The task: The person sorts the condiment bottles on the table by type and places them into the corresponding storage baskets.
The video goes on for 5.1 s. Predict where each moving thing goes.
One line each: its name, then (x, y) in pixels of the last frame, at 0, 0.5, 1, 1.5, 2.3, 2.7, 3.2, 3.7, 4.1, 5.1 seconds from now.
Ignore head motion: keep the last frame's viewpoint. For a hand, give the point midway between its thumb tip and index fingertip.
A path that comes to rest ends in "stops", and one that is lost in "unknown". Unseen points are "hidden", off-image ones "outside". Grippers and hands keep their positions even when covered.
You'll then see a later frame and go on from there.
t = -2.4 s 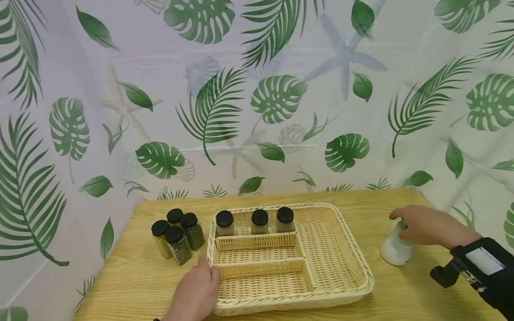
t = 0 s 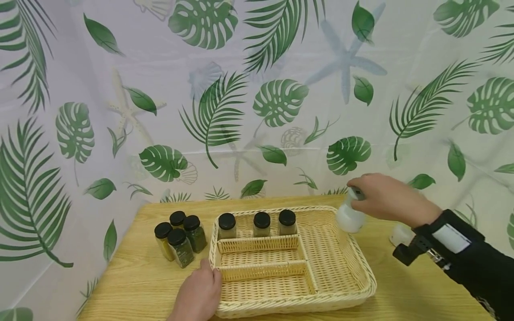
white shaker with blue lid: (352, 212) (331, 216) (322, 226) stops
right hand: (349, 192) (328, 200) (321, 209) (320, 213) (319, 213) (333, 209) (363, 204) (382, 206) (395, 209) (403, 215)

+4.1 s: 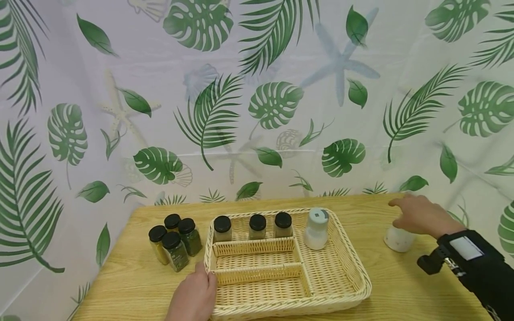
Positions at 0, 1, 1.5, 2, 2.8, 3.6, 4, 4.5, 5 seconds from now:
white shaker with yellow-green lid: (400, 235) (400, 235) (394, 234) (387, 232) (368, 234) (341, 246) (333, 258) (330, 260) (328, 263)
right hand: (389, 210) (397, 216) (387, 214) (379, 213) (362, 214) (336, 227) (328, 239) (325, 243) (320, 244)

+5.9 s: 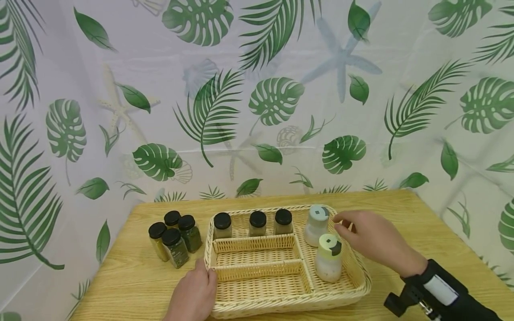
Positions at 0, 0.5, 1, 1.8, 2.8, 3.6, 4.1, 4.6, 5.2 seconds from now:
black-lidded jar of dark green spice: (190, 234) (190, 234) (190, 234) (190, 234) (190, 234) (197, 235) (197, 236) (194, 226) (214, 219)
left hand: (221, 259) (221, 257) (221, 258) (218, 251) (204, 219) (206, 219) (205, 221) (202, 209) (222, 202)

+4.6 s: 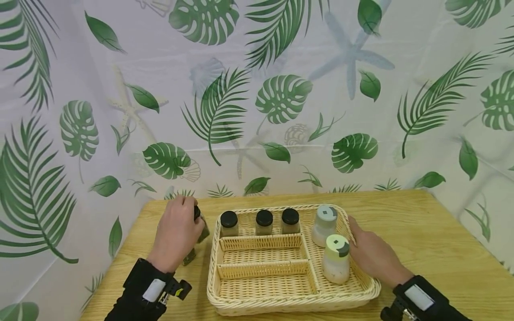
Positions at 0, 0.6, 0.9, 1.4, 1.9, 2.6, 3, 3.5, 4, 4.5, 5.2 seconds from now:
black-lidded jar of dark green spice: (200, 225) (220, 218) (239, 221) (268, 230) (283, 241) hidden hidden (298, 244) (291, 244) stops
left hand: (209, 208) (228, 201) (246, 205) (274, 215) (290, 221) (301, 230) (305, 231) (302, 229) (271, 225) (217, 221) (199, 229)

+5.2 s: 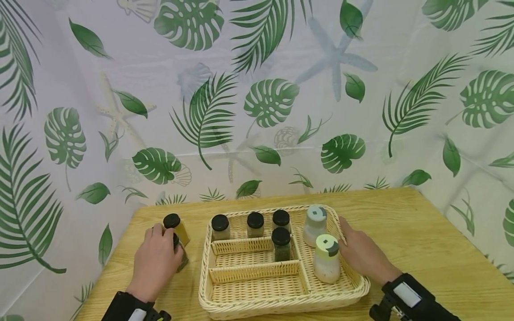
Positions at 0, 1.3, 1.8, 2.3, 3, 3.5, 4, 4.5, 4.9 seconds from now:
black-lidded jar of green herb flakes: (178, 252) (195, 235) (225, 240) (237, 251) stops
left hand: (190, 233) (205, 218) (236, 223) (245, 233) (249, 235) (250, 230) (232, 214) (206, 206) (197, 208)

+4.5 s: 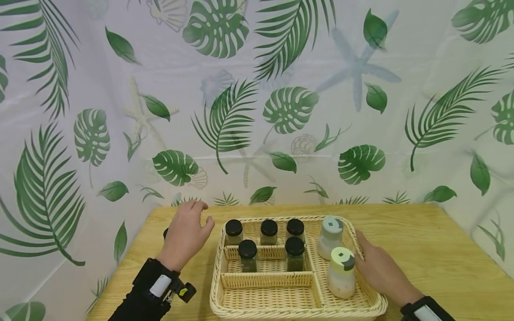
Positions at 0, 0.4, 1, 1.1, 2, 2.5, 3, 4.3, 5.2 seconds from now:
black-lidded jar of yellow powder: (190, 233) (190, 233) (195, 240) (195, 240) (197, 235) (197, 225) (206, 225) (264, 249) (302, 272)
left hand: (220, 209) (211, 210) (207, 217) (206, 218) (208, 218) (209, 210) (217, 207) (267, 231) (300, 261)

